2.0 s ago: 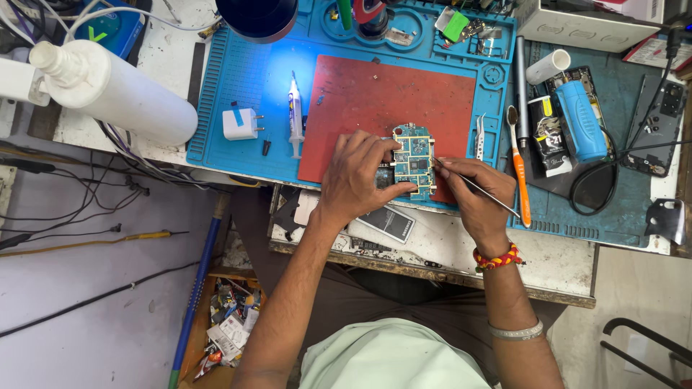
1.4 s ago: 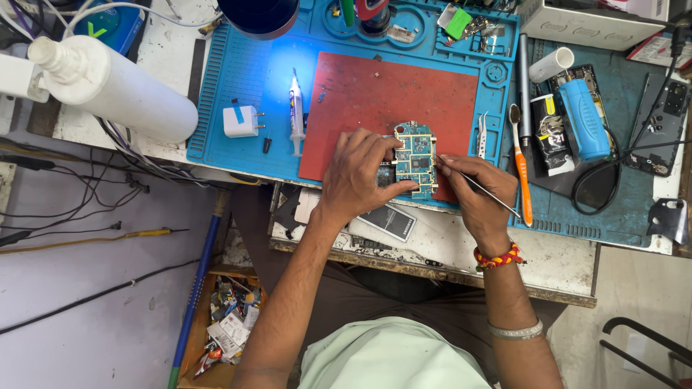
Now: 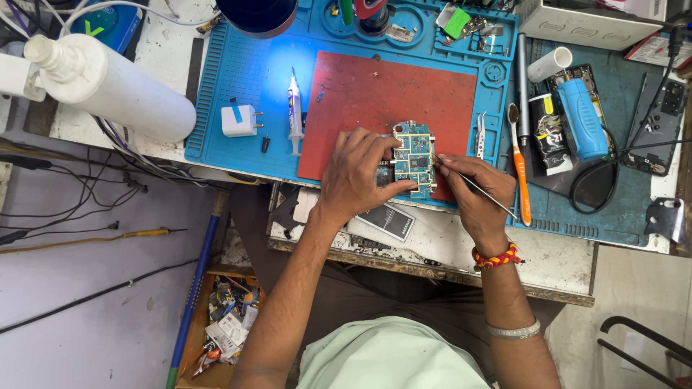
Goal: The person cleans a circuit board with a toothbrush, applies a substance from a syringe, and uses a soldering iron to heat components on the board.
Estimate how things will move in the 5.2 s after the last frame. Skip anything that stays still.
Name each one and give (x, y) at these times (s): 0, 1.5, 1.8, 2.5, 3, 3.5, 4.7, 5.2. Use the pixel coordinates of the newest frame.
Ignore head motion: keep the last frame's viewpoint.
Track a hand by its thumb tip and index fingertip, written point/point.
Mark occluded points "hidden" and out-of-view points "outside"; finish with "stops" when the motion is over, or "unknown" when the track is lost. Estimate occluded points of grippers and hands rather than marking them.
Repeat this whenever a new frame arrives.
metal scalpel: (476, 186) (473, 181) (472, 181) (449, 190) stops

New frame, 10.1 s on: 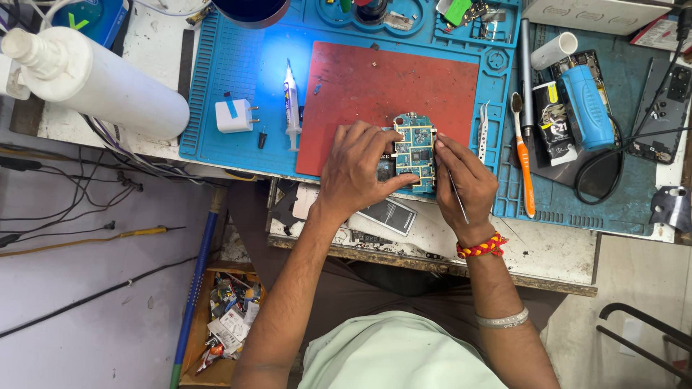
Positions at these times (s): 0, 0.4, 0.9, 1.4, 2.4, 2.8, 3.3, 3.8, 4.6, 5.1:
metal scalpel: (452, 182) (450, 182) (449, 182) (451, 183) (451, 186) (452, 184) (479, 177) (494, 86) (446, 84) (446, 84)
orange and white toothbrush: (523, 155) (523, 155) (523, 155) (523, 155) (523, 155) (523, 155) (523, 155) (523, 155) (523, 155) (532, 168)
right hand: (440, 155)/(437, 141) (437, 158)/(435, 144) (436, 157)/(433, 143) (442, 156)/(438, 140) (440, 159)/(437, 146) (442, 158)/(439, 144) (462, 148)/(461, 134) (487, 84)/(497, 86) (570, 161)/(577, 151) (539, 182)/(543, 167)

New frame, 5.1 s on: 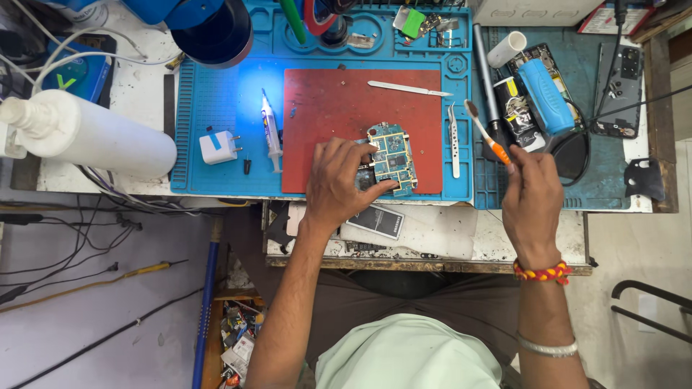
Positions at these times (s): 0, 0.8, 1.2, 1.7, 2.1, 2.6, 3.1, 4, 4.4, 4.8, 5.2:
orange and white toothbrush: (501, 152) (427, 191) (421, 183) (423, 195) (422, 192) (418, 178) (420, 195) (415, 200) (410, 198) (405, 193) (400, 193)
left hand: (395, 186)/(371, 150) (396, 186)/(372, 154) (395, 185)/(371, 152) (393, 186)/(369, 150) (394, 188)/(360, 120) (393, 189)/(363, 121) stops
right hand: (511, 164)/(511, 150) (443, 215)/(425, 176) (431, 210)/(419, 169) (437, 217)/(422, 178) (436, 218)/(422, 177) (432, 207)/(420, 168) (437, 221)/(421, 180) (430, 230)/(414, 186) (426, 228)/(410, 183) (421, 225)/(403, 183) (417, 222)/(401, 180)

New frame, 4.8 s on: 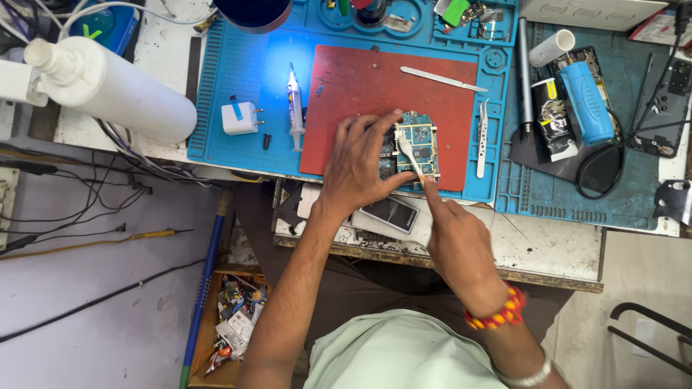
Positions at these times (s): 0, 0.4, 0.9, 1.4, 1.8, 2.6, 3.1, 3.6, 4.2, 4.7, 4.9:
orange and white toothbrush: (428, 188) (424, 188) (432, 196) (444, 181) (455, 188) (444, 183) (442, 188) (444, 201) (440, 206) (449, 200) (447, 198)
right hand: (440, 223)/(428, 178) (436, 220)/(427, 174) (443, 222)/(434, 179) (452, 211)/(445, 172) (463, 212)/(454, 173) (450, 213)/(446, 172) (447, 221)/(443, 174) (452, 232)/(444, 184) (449, 242)/(441, 192) (462, 230)/(454, 181) (456, 227)/(446, 178)

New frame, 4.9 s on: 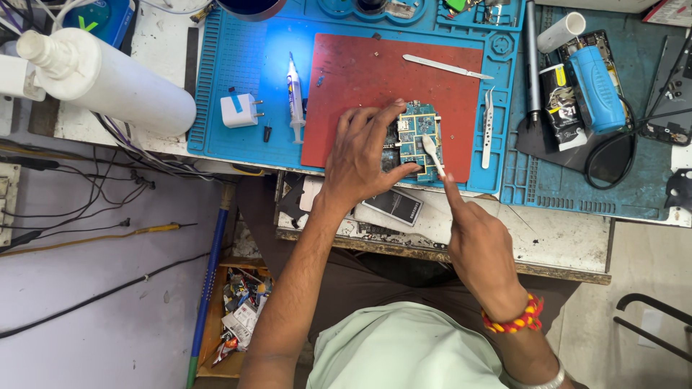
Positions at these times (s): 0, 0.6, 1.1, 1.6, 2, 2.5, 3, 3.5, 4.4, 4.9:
orange and white toothbrush: (450, 190) (449, 171) (443, 166) (445, 172) (448, 187) (443, 175) (445, 163) (446, 167) (459, 160) (487, 155)
left hand: (416, 174)/(398, 103) (415, 173)/(397, 104) (413, 172)/(397, 104) (414, 171)/(398, 104) (414, 173)/(396, 104) (413, 172)/(397, 105) (415, 172)/(399, 104) (414, 173)/(397, 105) (416, 174)/(397, 104) (364, 155)/(364, 143)
right hand: (459, 220)/(448, 170) (454, 198)/(450, 155) (444, 186)/(441, 152) (443, 191)/(441, 156) (447, 203)/(446, 166) (445, 192)/(443, 159) (444, 181)/(441, 148) (447, 186)/(444, 153) (456, 177)/(465, 145) (485, 171)/(491, 146)

